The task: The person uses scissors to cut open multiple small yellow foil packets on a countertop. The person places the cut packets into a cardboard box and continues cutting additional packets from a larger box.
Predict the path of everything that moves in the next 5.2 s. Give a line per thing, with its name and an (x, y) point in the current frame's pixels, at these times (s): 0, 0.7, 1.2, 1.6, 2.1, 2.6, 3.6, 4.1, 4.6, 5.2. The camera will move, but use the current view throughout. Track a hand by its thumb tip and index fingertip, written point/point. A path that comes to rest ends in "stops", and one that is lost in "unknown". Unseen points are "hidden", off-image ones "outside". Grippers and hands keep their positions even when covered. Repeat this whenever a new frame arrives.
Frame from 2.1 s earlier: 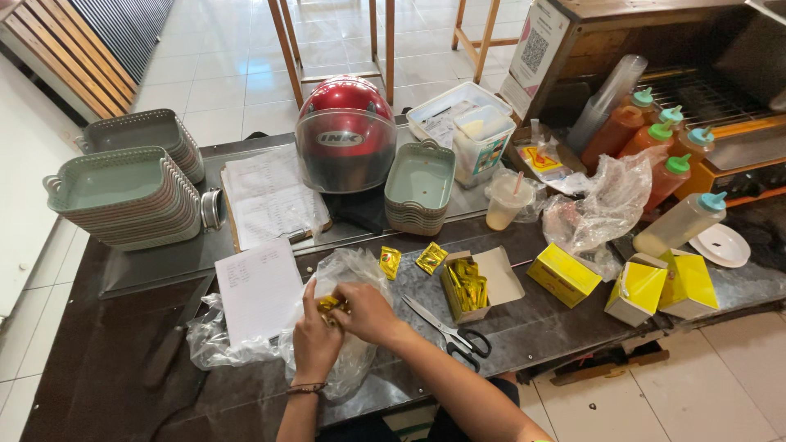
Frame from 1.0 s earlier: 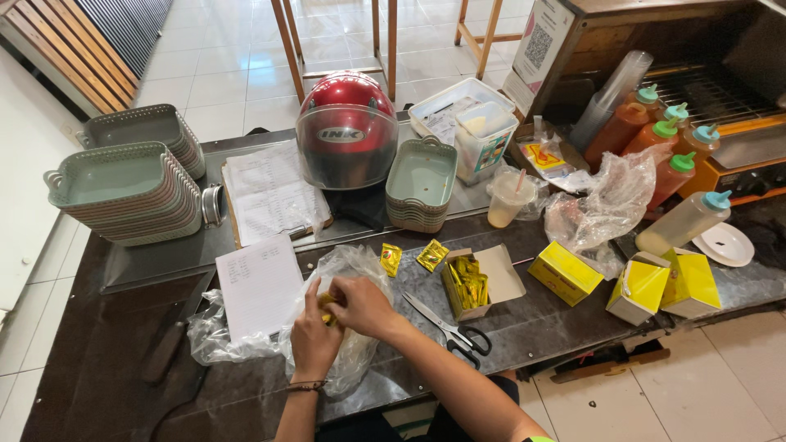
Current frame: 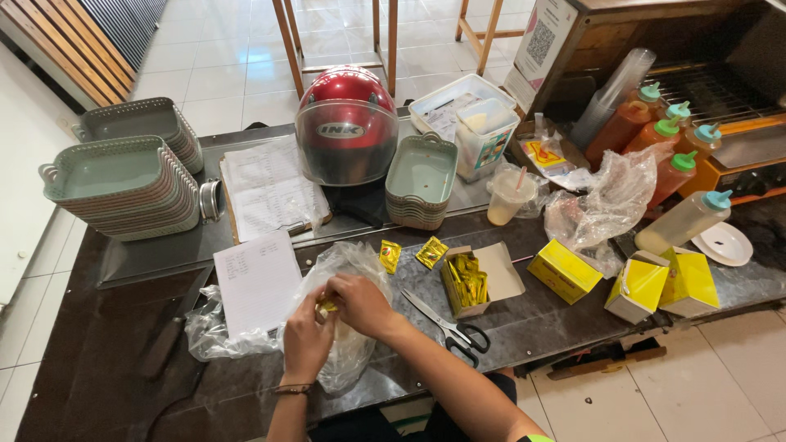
small bunch of yellow foil packets: (327, 306) (450, 259) (463, 274) hidden hidden hidden hidden hidden hidden hidden
pair of yellow foil packets: (431, 252) (431, 252) (431, 252) (431, 252) (431, 249) (414, 251) (435, 314) (413, 356) (411, 364) (416, 371)
left hand: (332, 312)/(323, 286) (416, 337)/(411, 319) (472, 336)/(464, 293) (448, 300)/(450, 289) (431, 265)/(429, 255) (422, 265)/(408, 250) (430, 329)/(424, 324) (402, 347)/(410, 343) (437, 377)/(416, 348) (437, 388)/(423, 351)
right hand: (333, 301)/(330, 295) (458, 267)/(467, 261) (469, 284)/(471, 281) (468, 294)/(466, 293) (468, 290)/(468, 289) (467, 293)/(474, 283) (453, 325)/(460, 298) (427, 353)/(427, 352) (426, 370)/(430, 363) (429, 374)/(432, 366)

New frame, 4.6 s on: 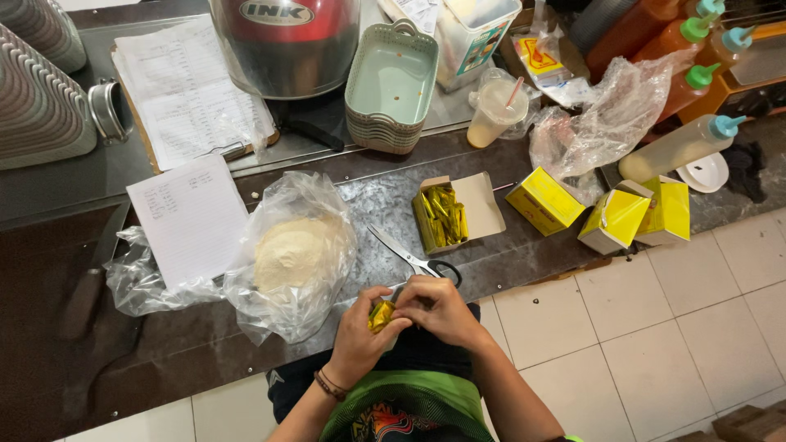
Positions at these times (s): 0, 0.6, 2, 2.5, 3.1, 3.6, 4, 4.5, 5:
pair of yellow foil packets: (381, 316) (386, 323) (389, 334) (419, 355) (415, 342) (388, 300) (380, 293) (379, 274) (428, 198)
black-handled scissors: (418, 263) (418, 263) (418, 263) (418, 263) (418, 263) (418, 263) (415, 263) (412, 287) (455, 259)
left hand: (408, 322)/(386, 291) (408, 331)/(393, 293) (412, 344)/(405, 334) (357, 298)/(389, 289) (343, 281)/(374, 285) (368, 296)/(384, 284) (379, 296)/(374, 282) (379, 277)/(373, 262) (426, 200)/(419, 186)
right hand: (397, 314)/(401, 307) (399, 319)/(403, 311) (394, 331)/(398, 320) (429, 341)/(433, 335) (410, 333)/(410, 326) (406, 302)/(409, 299) (431, 289)/(433, 276) (428, 303)/(429, 285) (444, 283)/(442, 260)

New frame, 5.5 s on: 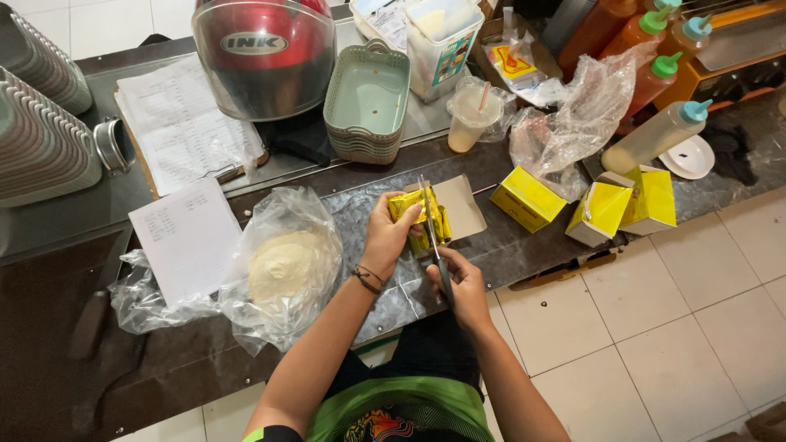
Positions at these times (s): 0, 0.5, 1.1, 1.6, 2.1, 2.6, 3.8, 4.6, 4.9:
pair of yellow foil packets: (411, 206) (414, 206) (407, 207) (300, 235) (261, 261) (262, 257) (272, 243) (278, 243) (357, 210)
black-handled scissors: (435, 246) (437, 240) (435, 236) (386, 276) (337, 317) stops
left hand: (418, 206)/(410, 197) (423, 205)/(417, 193) (415, 207)/(410, 197) (292, 232)/(295, 217) (269, 263)/(254, 251) (272, 264)/(251, 233) (282, 251)/(262, 218) (265, 255)/(252, 241) (218, 297)/(190, 293)
right hand: (429, 268)/(430, 251) (435, 250)/(428, 247) (436, 245)/(428, 242) (405, 297)/(412, 267) (325, 275)/(325, 259) (269, 262)/(270, 252) (267, 253)/(278, 240) (283, 236)/(286, 223) (363, 203)/(370, 192)

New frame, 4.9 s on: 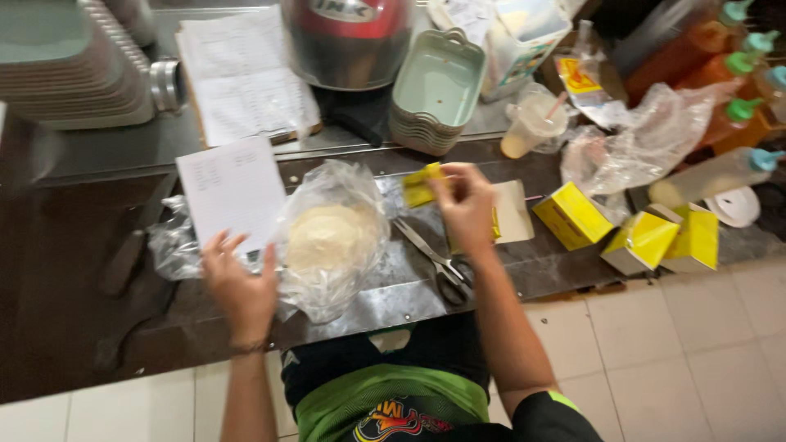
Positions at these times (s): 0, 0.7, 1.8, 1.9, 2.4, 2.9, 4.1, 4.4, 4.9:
pair of yellow foil packets: (422, 185) (462, 199) hidden hidden hidden hidden hidden hidden hidden
black-handled scissors: (437, 262) (437, 262) (437, 262) (437, 262) (437, 262) (437, 262) (437, 262) (437, 262) (465, 255)
yellow cardboard box with torn lid: (494, 219) (494, 219) (511, 187) (524, 182) (533, 185) (524, 185) stops
yellow cardboard seasoning box: (572, 216) (572, 216) (580, 212) (585, 215) (582, 215) (594, 219) (579, 210) (569, 234) (425, 256)
left hand: (272, 248)/(246, 239) (260, 266)/(234, 248) (507, 240)/(500, 197) (516, 234)/(512, 192) (513, 225)/(515, 191) (513, 232)/(520, 189) (519, 237)/(524, 196) (532, 260)/(512, 215) (433, 277)/(416, 241)
right hand: (431, 179)/(439, 169) (465, 194)/(470, 191) (580, 226)/(611, 223) (590, 227)/(618, 233) (580, 204)/(605, 202) (539, 182)/(539, 183) (561, 225)/(596, 206) (560, 245)/(593, 248) (456, 284)/(460, 263)

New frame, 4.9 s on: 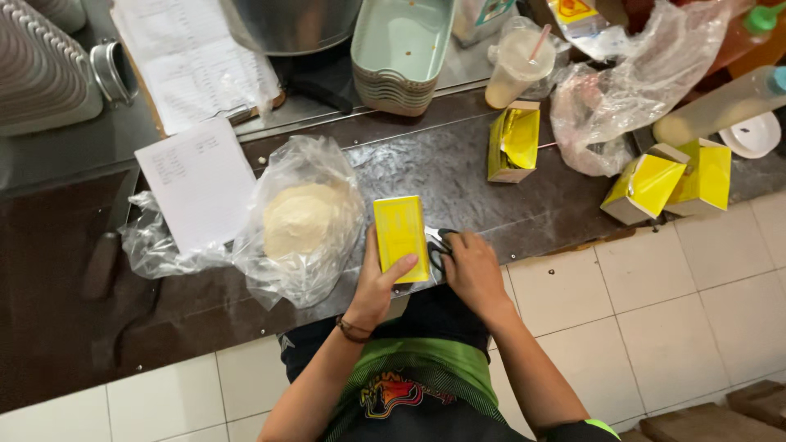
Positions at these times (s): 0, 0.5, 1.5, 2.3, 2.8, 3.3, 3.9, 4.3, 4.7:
black-handled scissors: (435, 242) (457, 268) (445, 274) (468, 237) (456, 195) (491, 202) (485, 206) stops
yellow cardboard seasoning box: (400, 238) (384, 202) (412, 217) (419, 215) (426, 208) (431, 220) (428, 211) (421, 216) (420, 219)
handful of yellow foil packets: hidden hidden hidden hidden hidden (440, 223) (431, 218) (422, 223) (422, 225)
left hand: (413, 256)/(395, 217) (405, 222)/(353, 175) (415, 229)/(384, 199) (421, 236)/(413, 203) (417, 227)/(413, 199) (422, 212)/(410, 206) (416, 223)/(407, 197) (383, 225)/(381, 212) (405, 250)/(382, 218)
right hand: (443, 257)/(446, 236) (447, 310)/(453, 270) (456, 284)/(439, 273) (450, 255)/(461, 236) (446, 218)/(458, 194) (485, 226)/(492, 225) (464, 213)/(467, 204) (466, 221)/(464, 212) (449, 238)/(453, 219)

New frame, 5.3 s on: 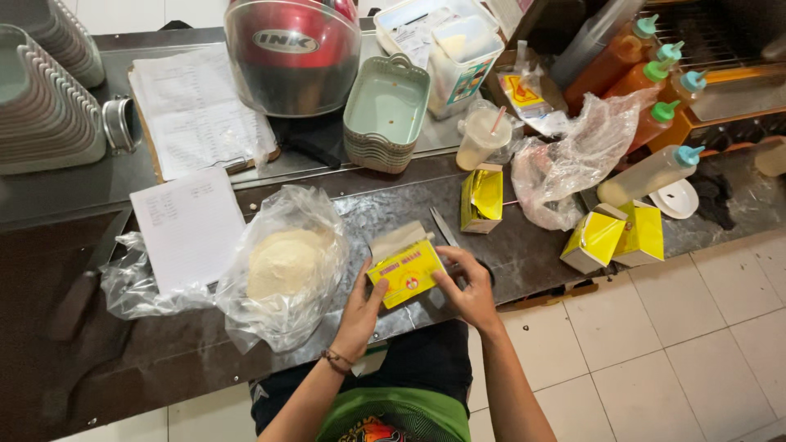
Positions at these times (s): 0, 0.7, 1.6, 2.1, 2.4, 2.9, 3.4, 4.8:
black-handled scissors: (450, 239) (466, 257) (494, 279) (494, 279) (494, 279) (471, 279) (483, 300) (440, 299)
yellow cardboard seasoning box: (405, 269) (419, 277) (449, 230) (442, 234) (426, 239) (442, 236) stops
handful of yellow foil packets: (392, 267) (372, 261) (372, 261) (372, 261) (372, 261) (387, 263) (402, 270) (405, 267)
left hand: (382, 280)/(373, 258) (392, 300)/(407, 286) (410, 279)/(403, 245) (432, 298)/(438, 261) (421, 305)/(421, 266) (396, 280)/(376, 248) (398, 290)/(387, 256) (406, 278)/(396, 258)
right hand: (435, 273)/(439, 251) (466, 284)/(477, 265) (427, 260)/(467, 247) (452, 248)/(468, 235) (444, 251)/(447, 249) (480, 276)/(488, 269) (490, 327)/(500, 305) (436, 309)/(447, 290)

